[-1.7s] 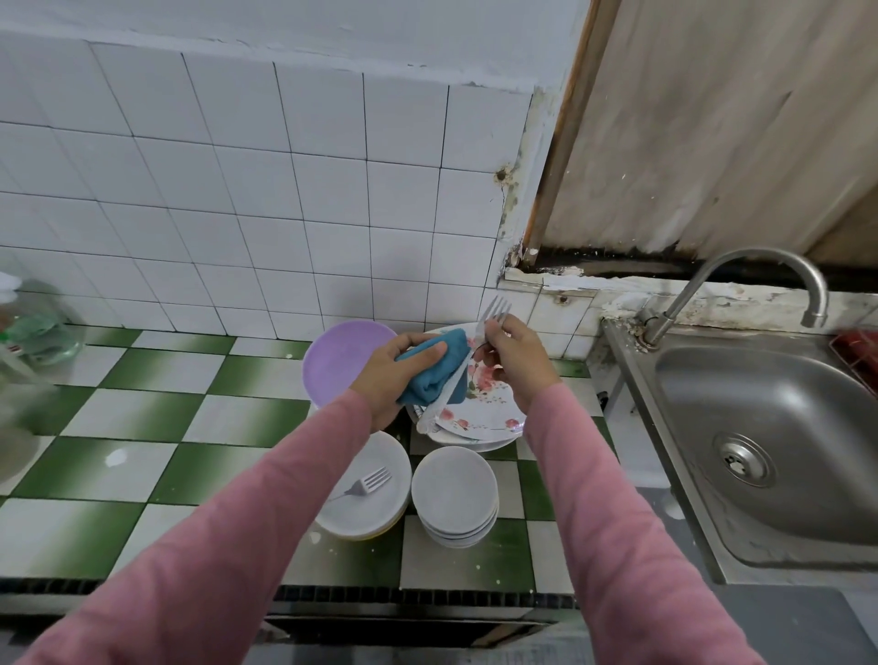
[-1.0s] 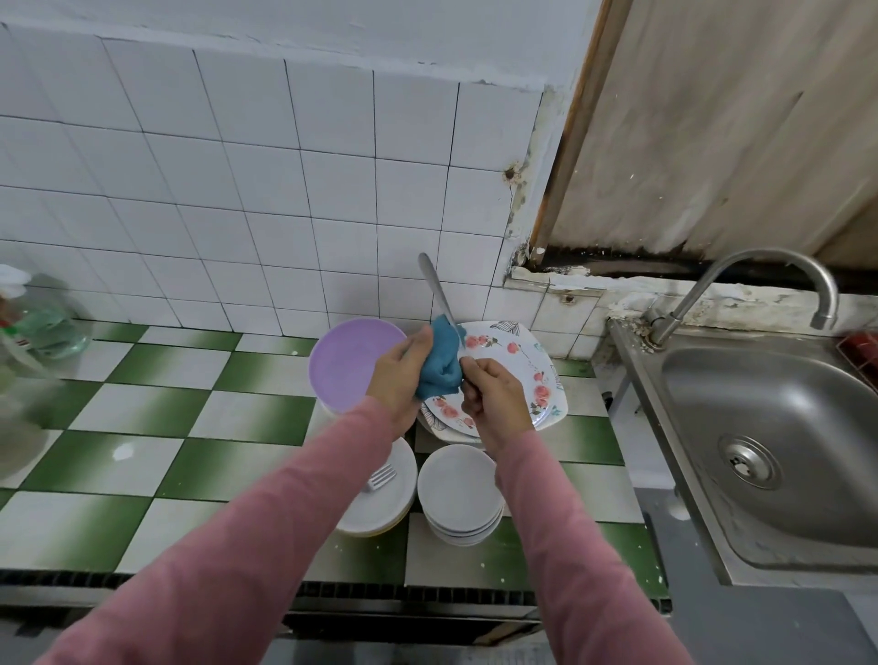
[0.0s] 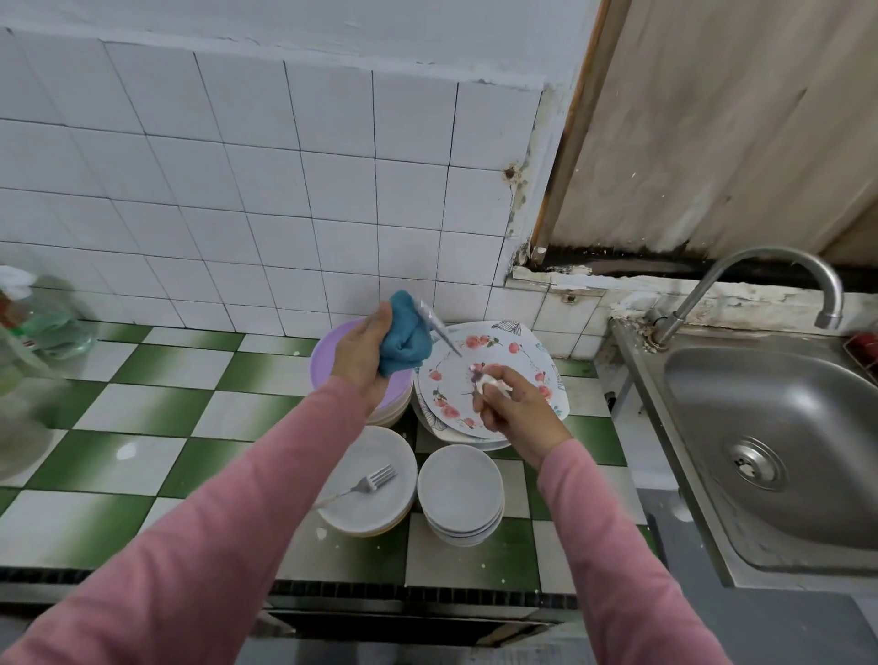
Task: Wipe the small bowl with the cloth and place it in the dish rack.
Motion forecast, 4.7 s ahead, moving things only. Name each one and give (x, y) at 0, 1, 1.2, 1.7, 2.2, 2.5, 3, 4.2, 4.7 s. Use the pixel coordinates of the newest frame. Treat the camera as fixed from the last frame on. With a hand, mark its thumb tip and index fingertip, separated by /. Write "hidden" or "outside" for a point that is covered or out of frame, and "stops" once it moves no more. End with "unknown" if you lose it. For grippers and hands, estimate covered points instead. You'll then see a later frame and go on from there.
blue cloth: (405, 335) (390, 334) (416, 356) (404, 353) (362, 327) (411, 344) (420, 346) (415, 358) (409, 318)
metal fork: (453, 344) (428, 345) (426, 338) (421, 343) (445, 346) (424, 349) (433, 333) (419, 328) (469, 347)
left hand: (386, 309)/(403, 318) (360, 303)/(396, 316) (394, 324)/(413, 342) (380, 320)/(403, 334) (336, 299)/(355, 311) (406, 317)/(409, 320) (424, 327)/(429, 323) (393, 325)/(412, 341) (388, 286)/(413, 307)
right hand: (484, 386)/(473, 382) (456, 382)/(451, 393) (451, 373)/(447, 386) (450, 378)/(445, 393) (455, 380)/(446, 383) (435, 380)/(415, 368) (434, 372)/(413, 353) (456, 356)/(447, 368) (514, 379)/(500, 381)

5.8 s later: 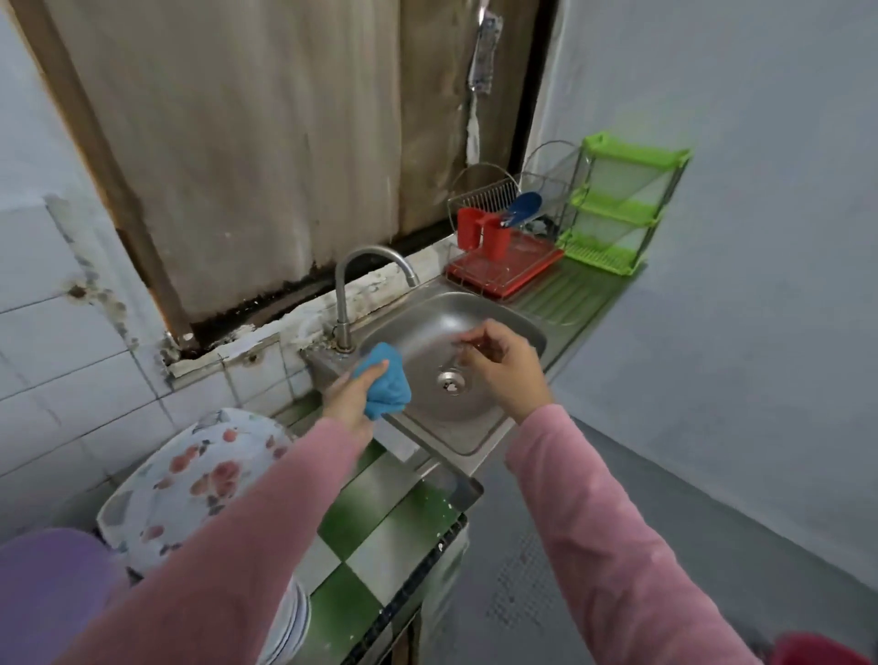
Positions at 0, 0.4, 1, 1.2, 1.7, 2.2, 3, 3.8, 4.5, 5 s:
blue cloth: (386, 381) (528, 314) (508, 236) (491, 214) (472, 211) (468, 225) (431, 402) outside outside outside
metal fork: (464, 350) (604, 271) (570, 188) (549, 161) (502, 178) hidden hidden hidden hidden hidden
left hand: (388, 365)/(380, 363) (533, 302)/(523, 297) (515, 222)/(496, 223) (497, 200)/(478, 202) (477, 199)/(460, 198) (473, 212)/(455, 212) (433, 388)/(415, 391) outside outside outside
right hand: (461, 350)/(458, 343) (608, 268)/(614, 266) (585, 176)/(582, 180) (559, 147)/(560, 152) (503, 173)/(507, 176) (506, 180)/(503, 182) (457, 367)/(442, 366) (249, 601)/(232, 609) outside outside

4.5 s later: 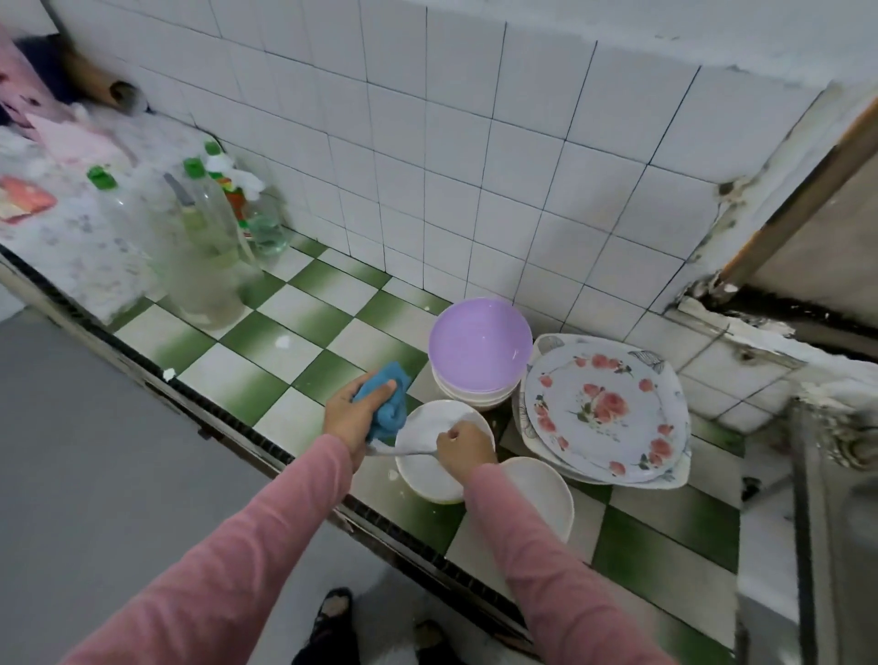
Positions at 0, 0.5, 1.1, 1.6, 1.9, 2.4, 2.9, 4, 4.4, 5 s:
blue cloth: (386, 400) (387, 380) (388, 383) (417, 363) (438, 342) (459, 306) (488, 255) (539, 262) (524, 280) (532, 247)
metal fork: (414, 452) (406, 450) (425, 455) (467, 419) (479, 370) (502, 331) (510, 298) (520, 310) (531, 306) (520, 300)
left hand: (395, 382)/(385, 376) (399, 371)/(398, 356) (398, 376)/(401, 360) (429, 356)/(431, 340) (451, 333)/(450, 318) (475, 294)/(466, 277) (500, 256)/(498, 229) (526, 283)/(554, 250) (524, 287)/(544, 260) (532, 252)/(547, 225)
right hand: (444, 434)/(448, 435) (418, 442)/(441, 441) (431, 452)/(446, 453) (475, 419)/(480, 408) (483, 379)/(488, 373) (504, 335)/(509, 329) (509, 318)/(514, 297) (517, 313)/(513, 286) (528, 317)/(526, 294) (529, 324)/(527, 299)

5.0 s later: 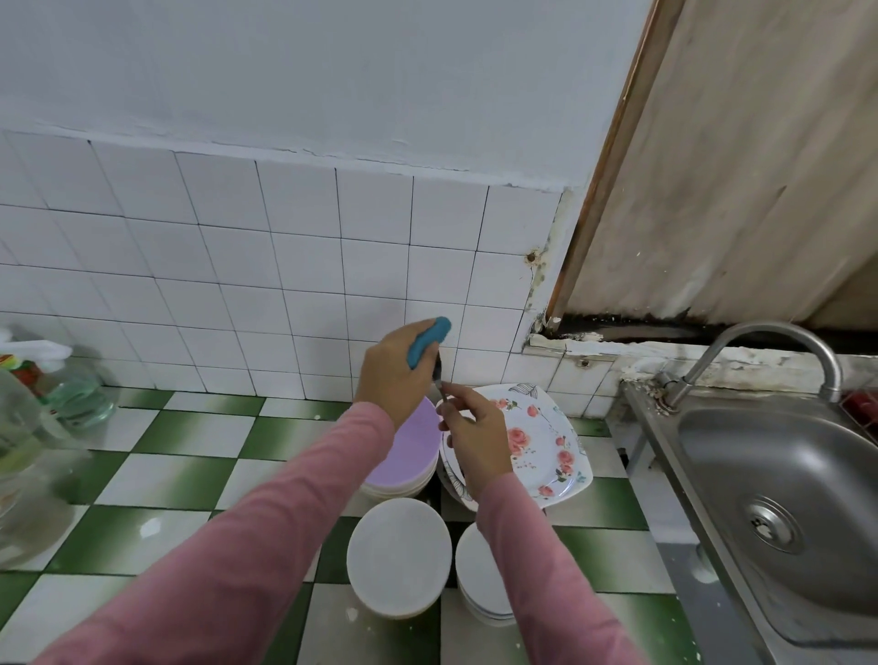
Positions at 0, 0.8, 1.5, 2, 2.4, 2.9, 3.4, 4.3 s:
blue cloth: (428, 340) (413, 342) (427, 362) (447, 392) (451, 412) (422, 427) (425, 408) (428, 430)
metal fork: (439, 388) (436, 388) (449, 396) (449, 402) (472, 382) (481, 377) (455, 395) (456, 419)
left hand: (430, 345)/(433, 319) (421, 333)/(418, 319) (431, 364)/(431, 346) (453, 396)/(455, 370) (455, 418)/(463, 393) (422, 434)/(429, 411) (432, 387)/(431, 383) (442, 400)/(451, 410)
right hand: (447, 404)/(438, 383) (440, 402)/(432, 379) (445, 413)/(443, 388) (478, 385)/(448, 385) (466, 365)/(466, 383) (503, 351)/(497, 364) (460, 370)/(454, 379) (458, 377)/(452, 383)

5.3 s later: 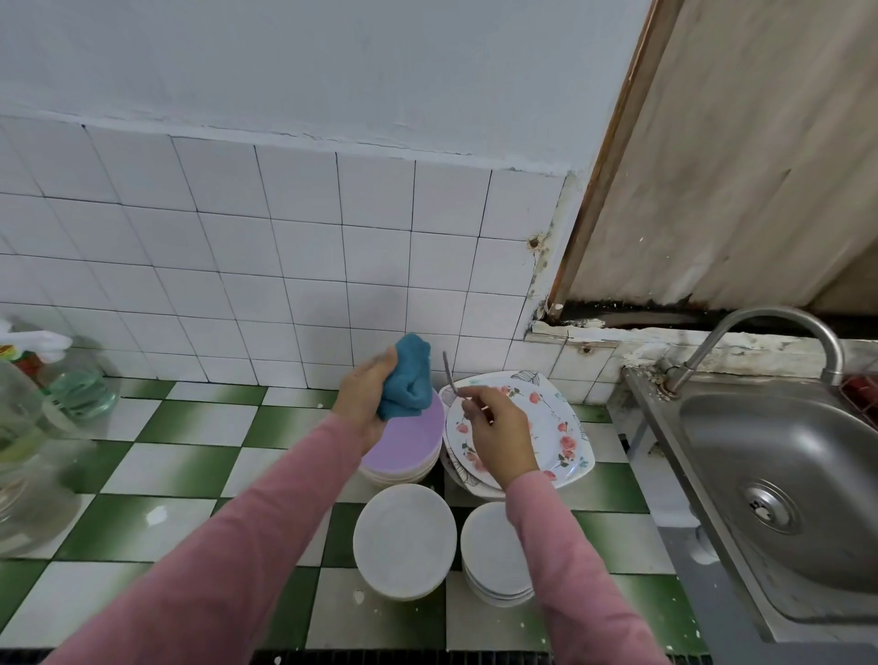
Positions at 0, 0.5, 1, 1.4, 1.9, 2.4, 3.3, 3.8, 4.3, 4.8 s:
blue cloth: (406, 376) (419, 389) (404, 380) (409, 388) (451, 414) (672, 509) outside outside outside outside
metal fork: (457, 392) (460, 407) (474, 407) (449, 401) (521, 438) (790, 543) outside outside outside hidden
left hand: (395, 349)/(412, 360) (411, 359)/(434, 372) (393, 354)/(408, 366) (398, 364)/(416, 373) (454, 396)/(460, 408) (696, 510)/(686, 491) outside outside outside outside
right hand: (472, 404)/(457, 391) (448, 392)/(466, 390) (477, 404)/(461, 383) (459, 408)/(437, 384) (516, 429)/(524, 421) (787, 536)/(804, 545) outside outside outside outside

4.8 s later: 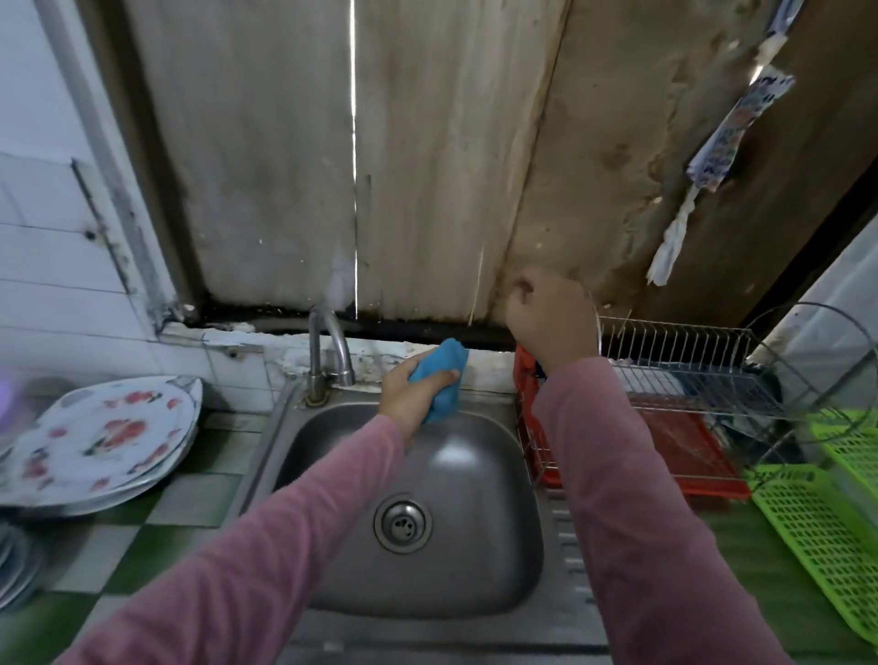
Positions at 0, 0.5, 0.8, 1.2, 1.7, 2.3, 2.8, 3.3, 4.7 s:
blue cloth: (440, 377) (253, 475) (14, 562) outside outside outside outside outside outside
small white bowl: (7, 555) (7, 555) (7, 555) (7, 555) (7, 555) outside outside outside outside
left hand: (457, 373)/(445, 357) (271, 468)/(261, 452) (36, 548)/(32, 529) outside outside outside outside outside outside
right hand: (524, 289)/(516, 283) (303, 427)/(297, 412) (119, 521)/(122, 509) outside outside/(1, 530) outside/(1, 529) outside (3, 490)/(20, 482) outside/(16, 484)

